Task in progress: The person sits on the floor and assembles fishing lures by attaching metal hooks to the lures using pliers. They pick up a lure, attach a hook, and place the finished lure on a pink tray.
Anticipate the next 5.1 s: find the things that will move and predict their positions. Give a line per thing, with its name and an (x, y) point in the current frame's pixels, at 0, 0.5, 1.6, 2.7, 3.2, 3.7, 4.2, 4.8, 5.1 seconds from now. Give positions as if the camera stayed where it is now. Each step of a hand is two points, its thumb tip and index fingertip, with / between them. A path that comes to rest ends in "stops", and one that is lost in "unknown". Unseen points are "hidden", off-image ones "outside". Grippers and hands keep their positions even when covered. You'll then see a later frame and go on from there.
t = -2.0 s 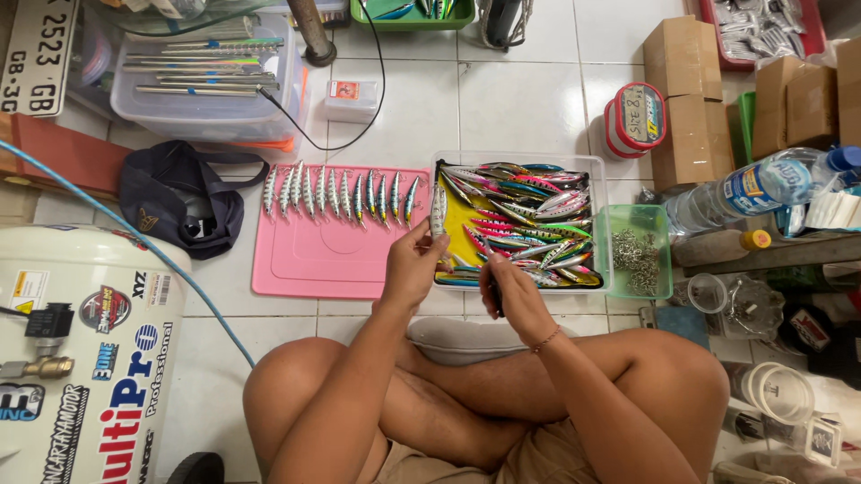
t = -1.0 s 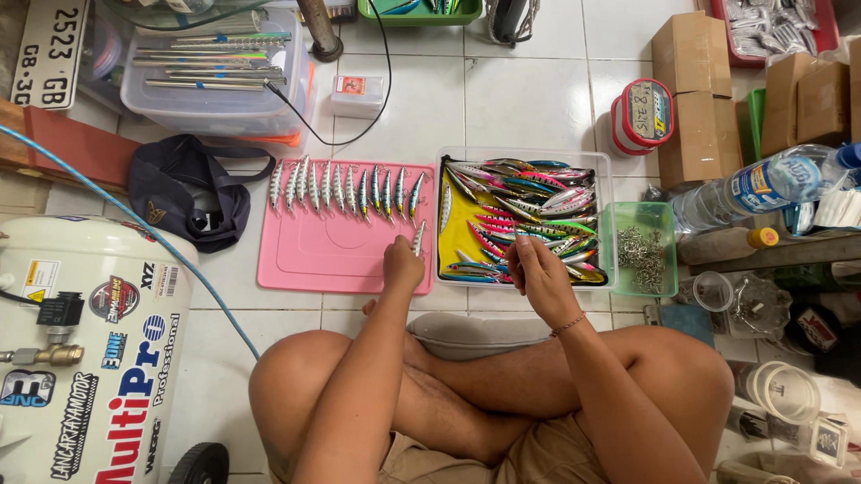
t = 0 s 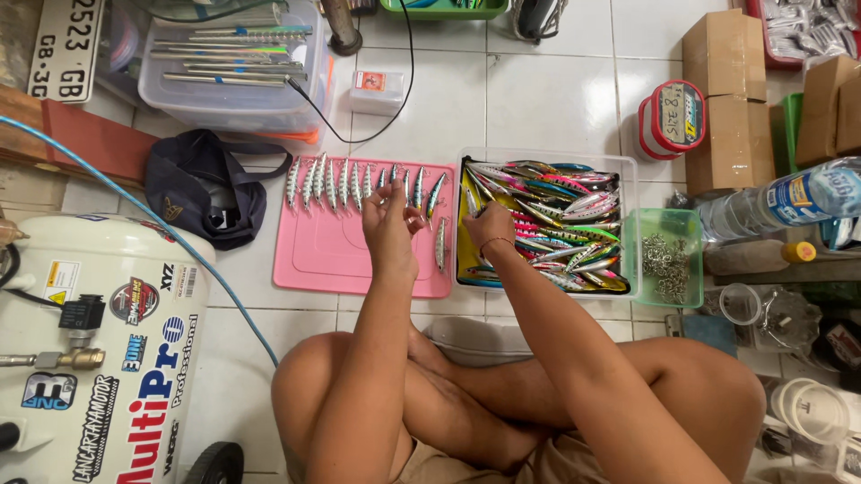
silver-white striped fishing lure: (471, 203) (489, 205) (472, 235) (478, 233) (479, 243) (499, 229) (518, 237) stops
black-handled pliers: (482, 238) (520, 206) hidden hidden hidden (586, 245) (581, 258) (576, 261) (566, 269)
left hand: (400, 180)/(395, 191) (476, 211)/(475, 189) (464, 221)/(476, 220) (475, 221)/(481, 218) (478, 238)/(471, 208) (523, 245)/(524, 224) (539, 259)/(543, 241) (536, 254)/(535, 247) (534, 251)/(535, 245)
right hand: (467, 221)/(480, 221) (509, 216)/(508, 206) (662, 234)/(669, 229) (665, 238)/(671, 245) (673, 229)/(673, 238) (560, 242)/(551, 245) (552, 256)/(549, 262) (548, 262)/(543, 264) (555, 258)/(541, 267)

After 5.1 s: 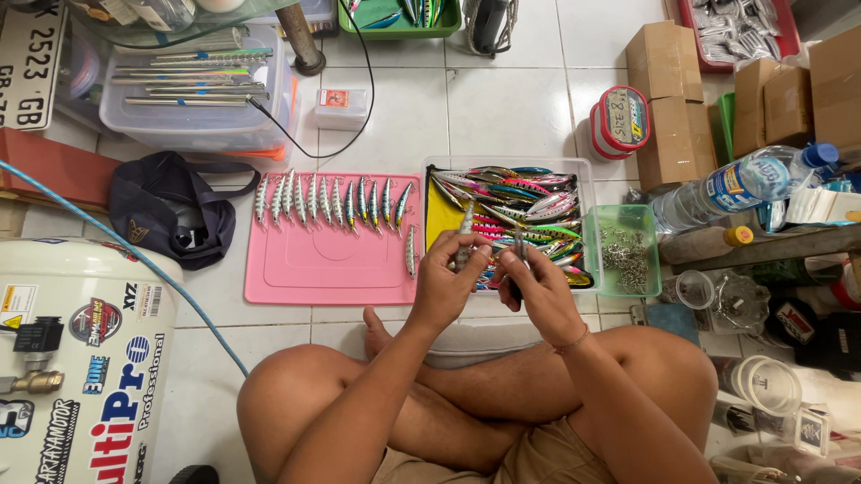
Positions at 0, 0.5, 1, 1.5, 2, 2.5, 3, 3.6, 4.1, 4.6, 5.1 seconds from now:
silver-white striped fishing lure: (464, 234) (455, 228) (457, 226) (443, 225) (480, 242) (496, 251) (493, 249) stops
black-handled pliers: (518, 263) (500, 283) (505, 284) (513, 275) (513, 258) (508, 272) (504, 274) (506, 268) stops
left hand: (486, 248)/(487, 242) (481, 244)/(482, 234) (481, 245)/(483, 235) (456, 236)/(459, 214) (489, 252)/(484, 234) (501, 254)/(506, 245) (500, 256)/(505, 245) (499, 249)/(490, 231) (491, 252)/(486, 241) (499, 260)/(490, 246) (495, 252)/(488, 240)
right hand: (508, 254)/(496, 263) (504, 254)/(475, 296) (507, 257)/(476, 287) (518, 246)/(493, 280) (527, 236)/(501, 257) (515, 237)/(496, 262) (512, 237)/(499, 266) (512, 239)/(498, 270) (517, 237)/(498, 272) (499, 245)/(505, 265) (510, 235)/(495, 268)

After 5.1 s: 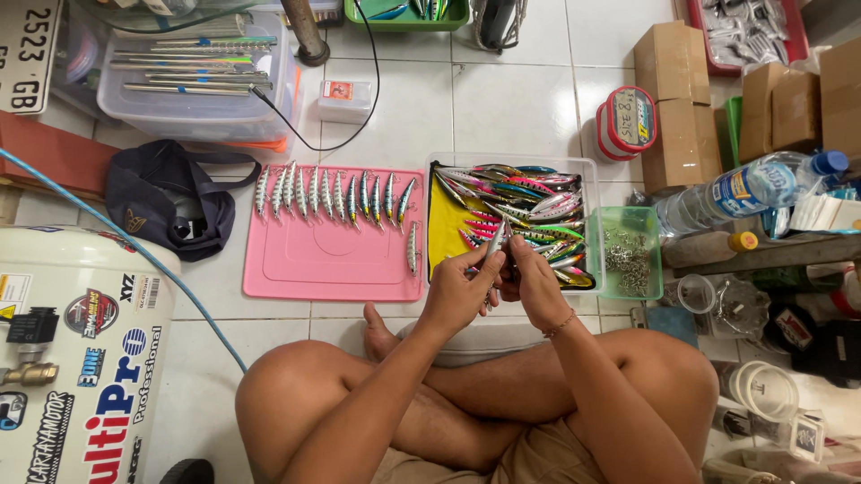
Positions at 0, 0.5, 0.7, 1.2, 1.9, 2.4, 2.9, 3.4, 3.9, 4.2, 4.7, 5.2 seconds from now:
silver-white striped fishing lure: (495, 245) (465, 232) (450, 225) (450, 233) (465, 227) (453, 227) (449, 224) (451, 224) (459, 221) (460, 221) (442, 216) (443, 214)
black-handled pliers: (510, 262) (537, 264) (683, 212) (631, 213) (560, 216) (526, 254) (531, 246) (532, 245) (531, 245) (532, 245) (506, 268) (498, 272)
left hand: (502, 253)/(494, 240) (464, 235)/(464, 232) (454, 230)/(457, 229) (446, 226)/(446, 215) (486, 242)/(494, 232) (484, 241)/(482, 232) (480, 239)/(477, 234) (482, 240)/(480, 232) (487, 249)/(483, 234) (488, 250)/(485, 236) (472, 233)/(468, 227) (474, 233)/(473, 222)
right hand: (516, 235)/(499, 268) (528, 242)/(524, 250) (683, 181)/(673, 190) (623, 225)/(618, 219) (551, 201)/(536, 200) (504, 243)/(496, 237) (505, 235)/(498, 229) (504, 234)/(504, 238) (500, 236)/(499, 243) (501, 237)/(500, 244) (509, 241)/(484, 277) (501, 250)/(478, 281)

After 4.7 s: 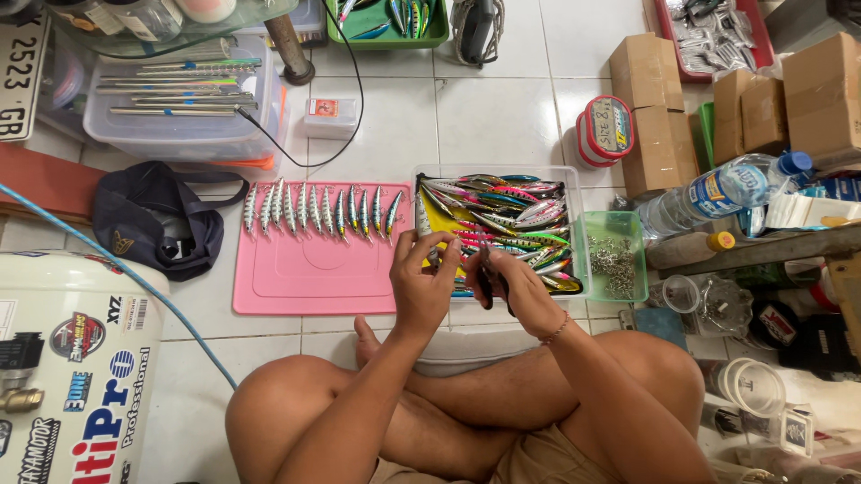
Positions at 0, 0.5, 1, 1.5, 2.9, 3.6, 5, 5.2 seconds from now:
silver-white striped fishing lure: (425, 227) (426, 225) (428, 227) (425, 222) (445, 223) stops
left hand: (455, 243)/(451, 237) (457, 243)/(455, 232) (459, 245)/(457, 234) (443, 243)/(427, 229) (468, 245)/(443, 219) stops
right hand: (490, 250)/(468, 285) (484, 258)/(462, 289) (484, 256)/(465, 290) (494, 241)/(478, 274) (475, 252)/(462, 272) (468, 251)/(453, 267) (458, 239)/(450, 270) (469, 253)/(470, 269)

